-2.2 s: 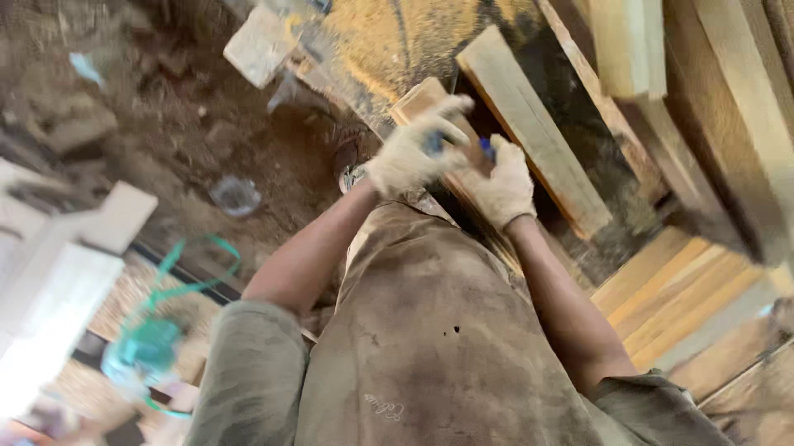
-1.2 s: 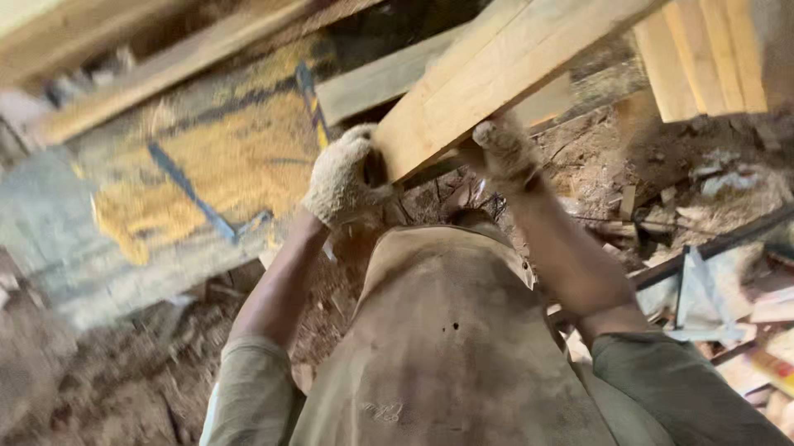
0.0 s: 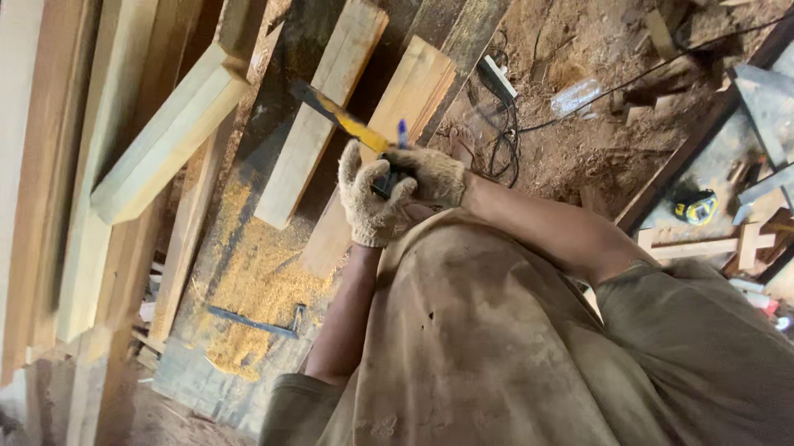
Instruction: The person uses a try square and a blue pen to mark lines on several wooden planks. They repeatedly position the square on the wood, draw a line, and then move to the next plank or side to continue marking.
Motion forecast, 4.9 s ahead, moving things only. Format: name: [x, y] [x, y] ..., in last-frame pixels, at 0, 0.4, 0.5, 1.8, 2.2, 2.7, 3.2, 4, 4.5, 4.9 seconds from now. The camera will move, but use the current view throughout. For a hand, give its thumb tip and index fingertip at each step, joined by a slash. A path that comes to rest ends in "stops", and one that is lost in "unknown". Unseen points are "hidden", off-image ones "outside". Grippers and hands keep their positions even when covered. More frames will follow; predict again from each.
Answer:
yellow and black try square: [351, 125] [405, 87] [405, 81] [402, 80] [402, 79] [400, 79] [401, 76] [399, 73] [399, 72] [558, 29]
blue pen: [402, 133] [448, 101] [450, 98] [449, 93] [448, 94] [449, 94] [485, 71] [484, 82] [453, 78] [590, 69]
left hand: [413, 185]/[386, 168] [447, 158]/[422, 99] [443, 150]/[422, 92] [438, 137]/[421, 94] [439, 136]/[421, 92] [440, 138]/[422, 92] [435, 131]/[422, 92] [432, 132]/[419, 91] [434, 137]/[408, 86] [382, 199]/[343, 170]
right hand: [395, 155]/[385, 157] [437, 120]/[436, 108] [436, 113]/[438, 105] [434, 110]/[432, 107] [433, 111]/[432, 109] [436, 111]/[432, 111] [463, 74]/[461, 87] [455, 94]/[454, 96] [458, 104]/[447, 94] [565, 63]/[561, 63]

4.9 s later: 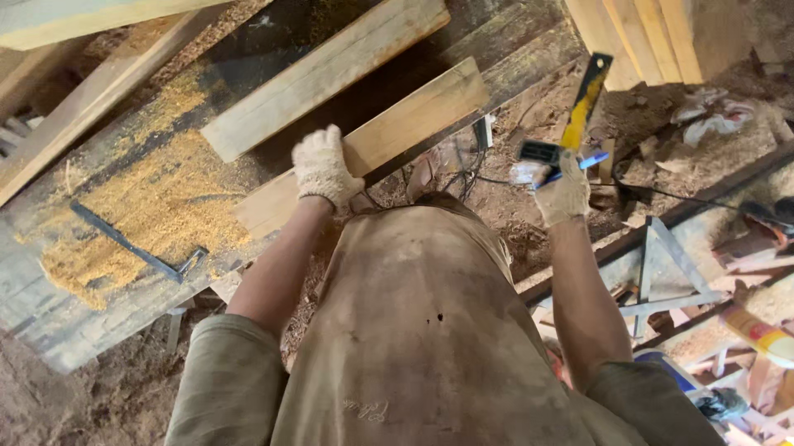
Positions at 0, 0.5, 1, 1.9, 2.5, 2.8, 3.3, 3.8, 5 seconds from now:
yellow and black try square: [578, 118] [561, 84] [574, 66] [311, 191] [295, 187] [278, 196] [279, 181] [278, 177] [294, 184]
blue pen: [583, 165] [576, 131] [589, 114] [326, 159] [264, 147] [248, 146] [242, 147] [245, 143] [229, 210]
left hand: [360, 182]/[334, 133] [360, 181]/[344, 145] [357, 178]/[340, 132] [320, 221]/[300, 197] [312, 212]/[332, 207] [336, 221]/[326, 212] [323, 172]/[302, 151] [322, 169]/[300, 147] [321, 169]/[299, 145]
right hand: [568, 149]/[565, 147] [559, 122]/[560, 125] [570, 107]/[570, 110] [318, 176]/[305, 179] [281, 164]/[283, 156] [266, 160]/[263, 154] [258, 163]/[255, 162] [258, 159]/[254, 157] [245, 225]/[249, 225]

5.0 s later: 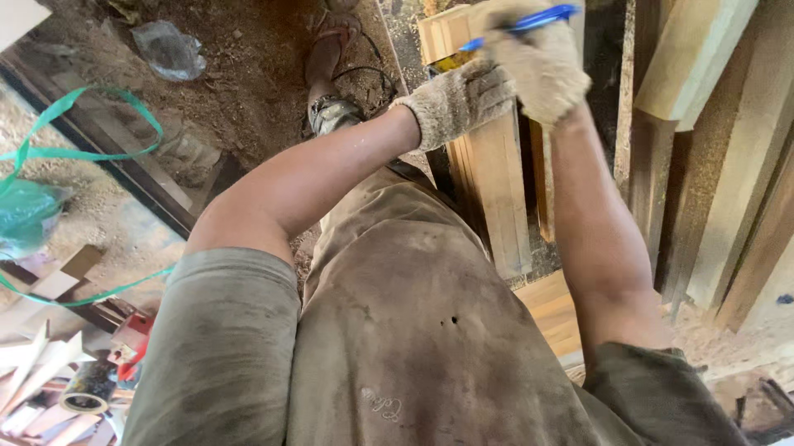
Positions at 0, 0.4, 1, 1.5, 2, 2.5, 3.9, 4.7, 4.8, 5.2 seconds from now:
yellow and black try square: [457, 59] [476, 54] [510, 46] [420, 19] [258, 109] [512, 88] [516, 254] [529, 262] stops
blue pen: [526, 24] [571, 10] [693, 65] [575, 192] [634, 163] [520, 142] [535, 289] [545, 286] [546, 286] [552, 284]
stack of short wooden planks: [486, 146] [486, 146] [486, 146] [477, 144] [486, 175] stops
stack of short wooden planks: [545, 161] [545, 161] [545, 161] [545, 161] [555, 132] [538, 134] [538, 134] [536, 148] [534, 147] [523, 138]
left hand: [469, 108]/[508, 92] [468, 114]/[499, 98] [474, 117]/[504, 107] [432, 62]/[438, 48] [294, 117]/[287, 103] [457, 167]/[479, 138] [470, 81]/[472, 54] outside outside outside
right hand: [489, 33]/[485, 36] [507, 35]/[504, 31] [570, 74]/[580, 56] [482, 185]/[524, 157] [543, 151]/[591, 126] [454, 135]/[449, 110] [495, 260]/[496, 266] [595, 216]/[581, 215] [585, 222]/[579, 218] [588, 215]/[568, 210]

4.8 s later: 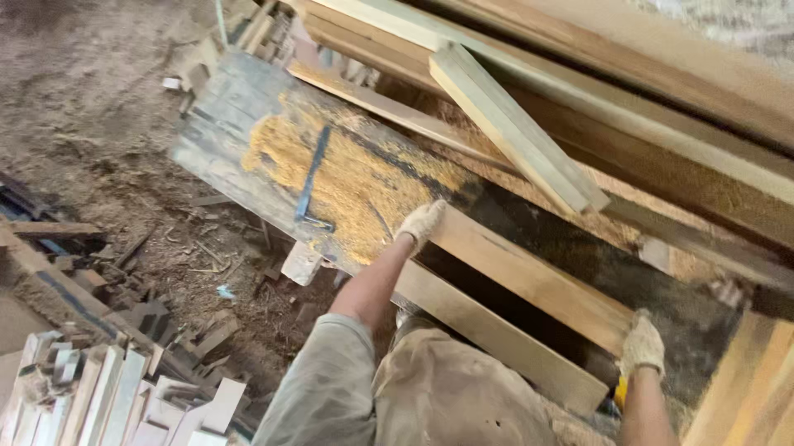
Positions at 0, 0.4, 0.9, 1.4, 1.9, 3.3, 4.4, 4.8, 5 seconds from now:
stack of short wooden planks: [499, 337] [499, 337] [499, 337] [499, 337] [478, 333] [461, 362] [499, 304] [505, 303] [514, 304]
stack of short wooden planks: [533, 280] [527, 275] [518, 277] [502, 281] stops
left hand: [444, 204]/[439, 205] [442, 201]/[434, 206] [433, 203]/[427, 220] [391, 206]/[398, 222] [359, 296]/[372, 283] [365, 306]/[373, 303] [382, 217]/[385, 223] [389, 217]/[387, 222] [400, 219]/[388, 227]
right hand: [641, 310]/[640, 308] [648, 299]/[635, 304] [641, 313]/[629, 315] [656, 349]/[635, 344] [596, 381]/[613, 376] [608, 373]/[583, 366] [679, 358]/[645, 346] [683, 355]/[634, 347] [685, 354]/[639, 348]

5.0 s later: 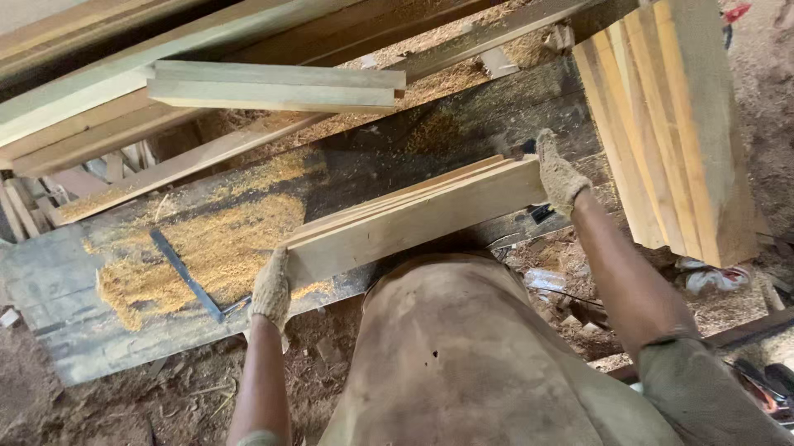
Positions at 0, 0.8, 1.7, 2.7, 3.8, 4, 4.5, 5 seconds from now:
yellow and black try square: [530, 147] [530, 147] [530, 147] [565, 180] [576, 194] [571, 201] [591, 269] [602, 347]
blue pen: [568, 191] [568, 191] [568, 191] [562, 181] [553, 202] [556, 213] [580, 271] [589, 349]
stack of short wooden planks: [416, 223] [415, 226] [402, 272] [413, 277] [412, 268] [413, 265] [420, 261] [418, 259]
stack of short wooden planks: [403, 198] [404, 196] [398, 233] [411, 249] [421, 244] [421, 244] [424, 245] [427, 246]
left hand: [280, 248]/[285, 258] [290, 226]/[313, 230] [295, 256]/[305, 253] [296, 280]/[276, 264] [387, 279]/[374, 266] [391, 286]/[373, 262] [399, 312]/[402, 262] [396, 312]/[399, 261]
right hand: [546, 137]/[524, 157] [518, 146]/[508, 162] [504, 209]/[507, 208] [566, 193]/[570, 182] [532, 217]/[552, 213] [526, 215]/[556, 217] [552, 266]/[560, 266] [562, 339]/[568, 339]

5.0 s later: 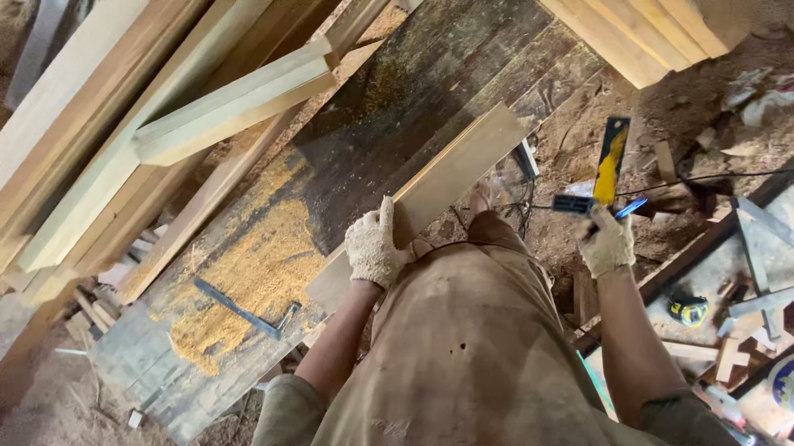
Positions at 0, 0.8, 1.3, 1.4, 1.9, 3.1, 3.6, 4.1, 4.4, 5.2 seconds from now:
yellow and black try square: [607, 171] [571, 123] [493, 147] [484, 144] [485, 132] [488, 130] [493, 123] [477, 116] [479, 128] [404, 175]
blue pen: [629, 208] [620, 149] [536, 159] [520, 158] [526, 151] [527, 151] [573, 130] [520, 115] [554, 168] [442, 177]
left hand: [408, 249]/[387, 199] [465, 187]/[450, 132] [477, 185]/[463, 122] [486, 209]/[473, 151] [496, 197]/[495, 145] [495, 193]/[497, 145] [504, 186]/[505, 141] [499, 190]/[501, 143] [495, 195]/[498, 145] [446, 228]/[442, 184]
right hand: [597, 213]/[605, 211] [588, 160]/[585, 152] [510, 178]/[505, 166] [498, 179]/[494, 170] [500, 169]/[494, 159] [501, 169]/[495, 165] [554, 128]/[540, 125] [499, 125]/[495, 118] [541, 168]/[533, 163] [436, 197]/[431, 189]

